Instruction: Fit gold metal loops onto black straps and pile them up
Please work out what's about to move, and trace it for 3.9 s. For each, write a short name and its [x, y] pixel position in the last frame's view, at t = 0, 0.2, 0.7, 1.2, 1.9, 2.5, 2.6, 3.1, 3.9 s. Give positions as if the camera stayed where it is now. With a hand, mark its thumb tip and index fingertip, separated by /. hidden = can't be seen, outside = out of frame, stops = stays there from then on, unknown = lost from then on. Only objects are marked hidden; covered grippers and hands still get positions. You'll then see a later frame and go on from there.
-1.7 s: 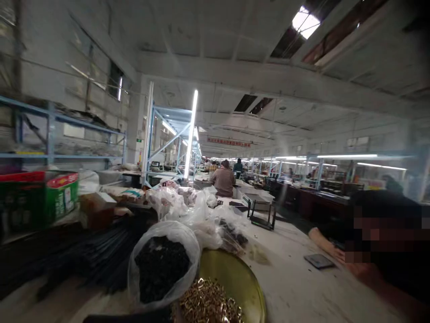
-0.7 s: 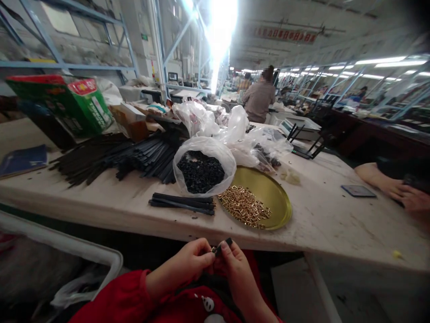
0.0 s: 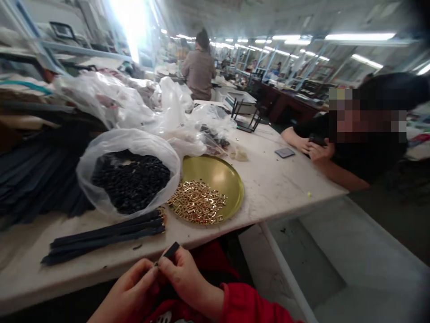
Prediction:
black strap with gold loop: [165, 257] [176, 255] [186, 258] [195, 265] [177, 260] [153, 261] [153, 261] [155, 254] [139, 237]
left hand: [162, 265]/[156, 279] [172, 268]/[165, 279] [183, 273]/[175, 280] unknown
right hand: [159, 260]/[164, 267] [170, 259]/[172, 265] [183, 264]/[176, 264] [191, 275]/[181, 265] [174, 264]/[176, 272] [151, 263]/[156, 274] [151, 263]/[156, 272] [157, 253]/[156, 260] [156, 192]/[150, 194]

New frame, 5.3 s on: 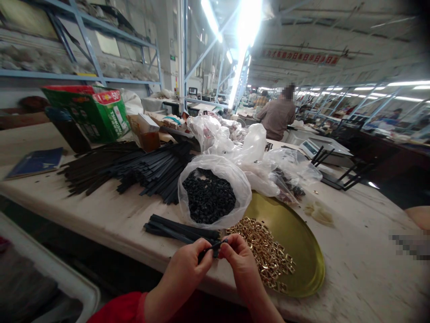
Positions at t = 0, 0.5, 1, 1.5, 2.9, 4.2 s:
black strap with gold loop: [212, 249] [213, 256] [213, 267] [214, 266] [209, 311] outside
small black keeper loop: [224, 241] [222, 250] [218, 263] [213, 267] [208, 312] hidden
left hand: [211, 252]/[214, 259] [211, 259]/[213, 268] [214, 270]/[217, 280] [207, 269]/[209, 260] [204, 317]/[217, 307] outside
right hand: [222, 244]/[225, 245] [221, 253]/[225, 254] [220, 263]/[220, 262] [223, 264]/[213, 269] [214, 310]/[212, 306] outside

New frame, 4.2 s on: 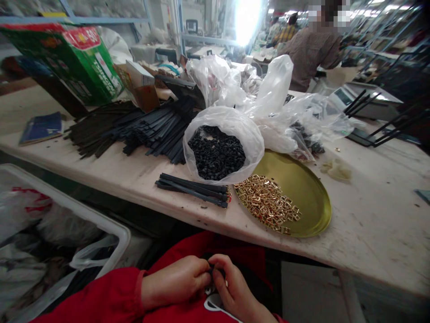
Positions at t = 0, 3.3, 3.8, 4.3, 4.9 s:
black strap: hidden hidden [169, 160] [183, 175] [209, 204]
left hand: [213, 276]/[212, 293] [176, 135]/[172, 131] [179, 145]/[177, 142] unknown

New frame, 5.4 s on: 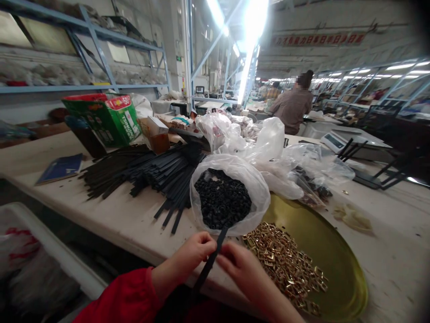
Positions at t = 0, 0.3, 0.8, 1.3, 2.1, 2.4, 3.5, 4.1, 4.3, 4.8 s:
black strap: [208, 266] [206, 259] [207, 271] [227, 275] [213, 309] [212, 318] [233, 271] [235, 266] [239, 259] [239, 266]
small black keeper loop: hidden hidden [237, 234] [246, 265] [247, 271] [244, 276] hidden hidden hidden hidden
left hand: [219, 247]/[215, 250] [214, 241]/[210, 243] [221, 248]/[221, 248] [236, 269]/[235, 282] [236, 289]/[239, 288] [238, 294]/[242, 290] [233, 268]/[232, 283] [238, 265]/[237, 279] [247, 266]/[246, 269] [247, 270]/[244, 279]
right hand: [218, 254]/[217, 257] [232, 218]/[230, 216] [236, 231]/[239, 235] [247, 256]/[250, 267] [252, 270]/[243, 267] [248, 275]/[240, 273] [258, 252]/[255, 251] [260, 253]/[260, 254] [255, 263]/[255, 267] [250, 274]/[248, 268]

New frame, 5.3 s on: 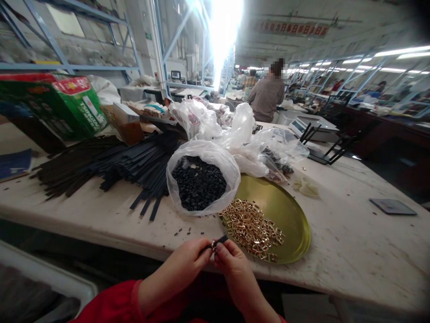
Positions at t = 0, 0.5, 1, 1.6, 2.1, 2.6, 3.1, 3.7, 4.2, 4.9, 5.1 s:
black strap: [209, 248] [208, 251] [208, 254] [198, 230] [195, 217] [191, 232] [198, 242] [203, 243] [207, 253] [204, 258] [204, 262]
gold metal loop: [214, 246] [209, 251] [207, 255] hidden hidden hidden hidden [202, 243] hidden hidden hidden
small black keeper loop: hidden hidden hidden hidden [214, 195] [212, 219] [213, 233] [213, 237] [209, 253] [208, 258] [207, 261]
left hand: [213, 252]/[215, 258] [207, 262]/[211, 263] [209, 257]/[206, 267] [199, 232]/[204, 226] [195, 214]/[197, 221] [204, 225]/[208, 230] [206, 239]/[208, 249] [206, 248]/[215, 237] [207, 253]/[210, 237] [208, 263]/[208, 265] [207, 266]/[207, 267]
right hand: [218, 244]/[216, 243] [210, 254]/[210, 249] [212, 255]/[212, 260] [212, 200]/[209, 204] [212, 192]/[213, 198] [215, 219]/[211, 215] [216, 231]/[208, 230] [215, 234]/[214, 237] [212, 248]/[208, 250] [211, 250]/[220, 251] [209, 254]/[213, 253]

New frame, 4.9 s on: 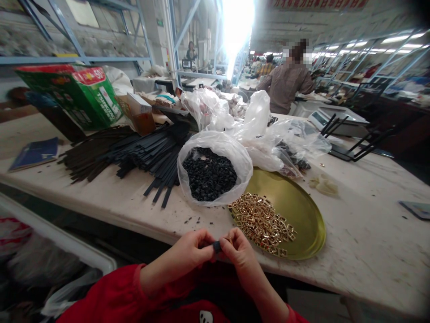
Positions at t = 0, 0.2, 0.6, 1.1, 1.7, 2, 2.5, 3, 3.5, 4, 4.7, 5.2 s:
black strap: [212, 246] [212, 249] [215, 257] [215, 263] [189, 228] [184, 216] stops
black strap: hidden hidden hidden [166, 190] [166, 190] [166, 190] [187, 205] [179, 226] [188, 221] [189, 218] [203, 217] [205, 231]
small black keeper loop: [217, 246] [216, 249] [217, 256] hidden hidden hidden hidden hidden hidden hidden hidden hidden
small black keeper loop: hidden hidden hidden hidden hidden hidden hidden hidden hidden [219, 185] [210, 210] [211, 228]
left hand: [217, 251]/[217, 253] [216, 253]/[216, 254] [218, 257]/[216, 256] [212, 267]/[217, 266] [202, 226]/[202, 222] [185, 196]/[184, 197] [190, 213]/[192, 215] [182, 196]/[185, 196] [194, 204]/[199, 213] [197, 204]/[201, 215] [203, 218]/[204, 229] [206, 231]/[209, 242]
right hand: [220, 238]/[229, 241] [218, 242]/[222, 242] [218, 252]/[223, 255] [219, 263]/[219, 264] [216, 232]/[213, 230] [213, 225]/[213, 219] [211, 230]/[208, 230] unknown

